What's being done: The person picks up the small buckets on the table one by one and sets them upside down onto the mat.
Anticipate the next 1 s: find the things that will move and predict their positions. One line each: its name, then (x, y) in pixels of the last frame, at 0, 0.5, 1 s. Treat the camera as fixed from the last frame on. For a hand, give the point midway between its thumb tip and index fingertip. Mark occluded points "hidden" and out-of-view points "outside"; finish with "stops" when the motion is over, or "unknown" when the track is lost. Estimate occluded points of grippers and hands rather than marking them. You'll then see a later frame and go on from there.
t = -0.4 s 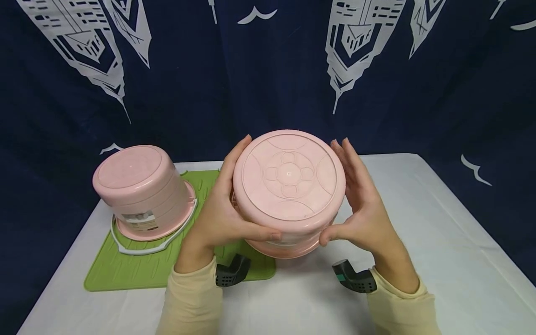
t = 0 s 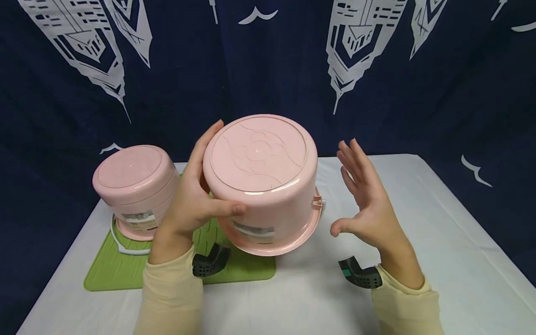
small pink plastic bucket: (264, 182) (238, 176) (237, 190)
left hand: (237, 159) (224, 154) (223, 171)

